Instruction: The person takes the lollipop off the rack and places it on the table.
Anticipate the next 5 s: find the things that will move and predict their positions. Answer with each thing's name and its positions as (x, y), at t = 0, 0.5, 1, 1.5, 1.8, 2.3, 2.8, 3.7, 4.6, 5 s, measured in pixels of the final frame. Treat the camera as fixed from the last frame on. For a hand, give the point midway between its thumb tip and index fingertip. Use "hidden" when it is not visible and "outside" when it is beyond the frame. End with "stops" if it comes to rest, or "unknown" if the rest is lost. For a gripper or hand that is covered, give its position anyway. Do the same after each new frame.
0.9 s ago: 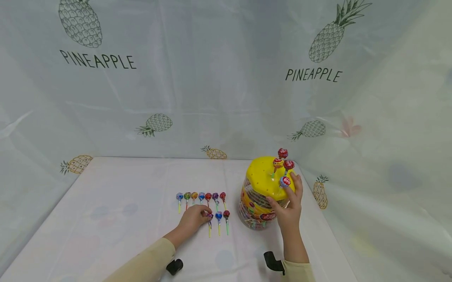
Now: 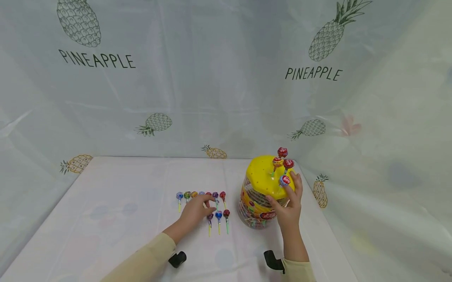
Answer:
orange lollipop with green stick: (278, 163) (278, 163) (278, 163) (280, 163) (280, 163) (276, 160) (247, 167) (212, 194) (196, 214) (199, 216)
left hand: (216, 208) (243, 186) (268, 173) (283, 166) (285, 165) (281, 163) (251, 169) (213, 193) (197, 217) (201, 220)

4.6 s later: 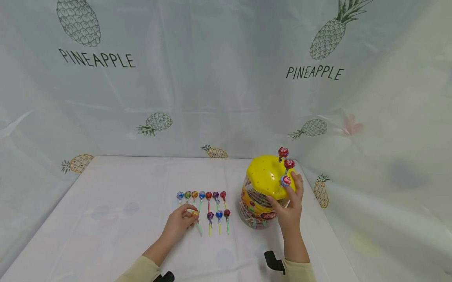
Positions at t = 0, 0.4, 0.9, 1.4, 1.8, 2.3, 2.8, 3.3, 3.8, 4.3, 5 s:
red lollipop with yellow stick: (283, 153) (283, 153) (283, 153) (283, 153) (283, 153) (283, 153) (283, 153) (283, 153) (283, 153) (284, 153) (268, 152)
left hand: (197, 217) (200, 220) (203, 219) (203, 219) (203, 219) (215, 196) (241, 180) (265, 162) (284, 153) (291, 154) (273, 152)
right hand: (276, 190) (276, 190) (276, 190) (276, 190) (276, 190) (276, 190) (281, 191) (283, 183) stops

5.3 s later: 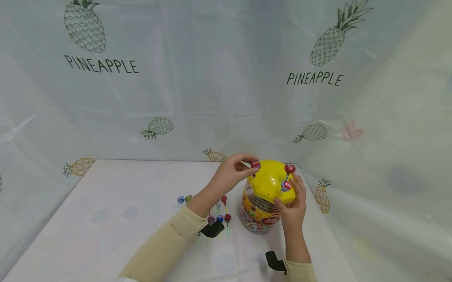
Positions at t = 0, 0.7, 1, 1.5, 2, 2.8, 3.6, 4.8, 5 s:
red lollipop with yellow stick: (256, 166) (225, 193) (212, 198) (195, 207) (189, 215) (192, 219) stops
left hand: (260, 166) (229, 192) (217, 199) (198, 208) (191, 217) (194, 223) (193, 222) (210, 189) (223, 182)

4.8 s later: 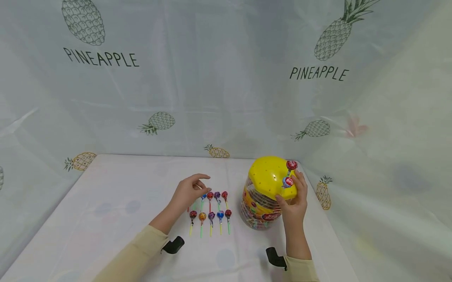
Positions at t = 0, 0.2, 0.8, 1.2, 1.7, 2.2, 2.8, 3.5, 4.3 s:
blue and pink lollipop: (287, 183) (287, 183) (287, 183) (287, 183) (289, 183) (286, 177) (246, 175) (213, 182) (185, 199)
left hand: (210, 186) (224, 178) (267, 179) (284, 184) (293, 187) (289, 180) (250, 178) (216, 183) (187, 201)

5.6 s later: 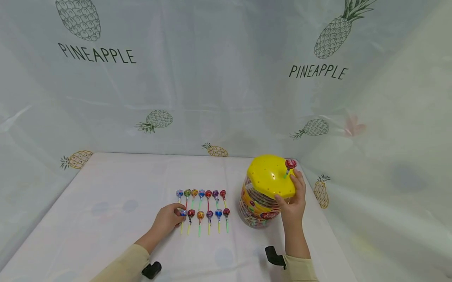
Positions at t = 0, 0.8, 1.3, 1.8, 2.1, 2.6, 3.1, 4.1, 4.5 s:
red lollipop with green stick: (290, 164) (290, 164) (290, 164) (290, 164) (290, 164) (290, 164) (294, 166) (265, 167) (247, 177)
left hand: (185, 217) (184, 215) (208, 197) (239, 184) (262, 178) (287, 171) (298, 169) (268, 169) (250, 178)

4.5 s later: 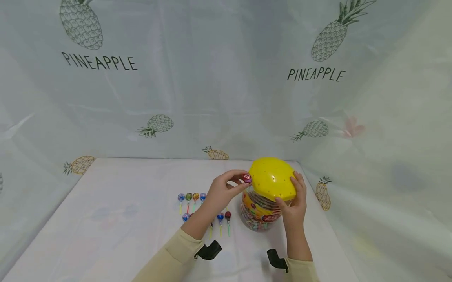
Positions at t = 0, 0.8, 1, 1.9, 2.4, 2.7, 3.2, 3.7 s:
red lollipop with green stick: (246, 179) (215, 193) (205, 194) (175, 211) (176, 217) stops
left hand: (250, 180) (218, 194) (207, 196) (175, 214) (175, 221) stops

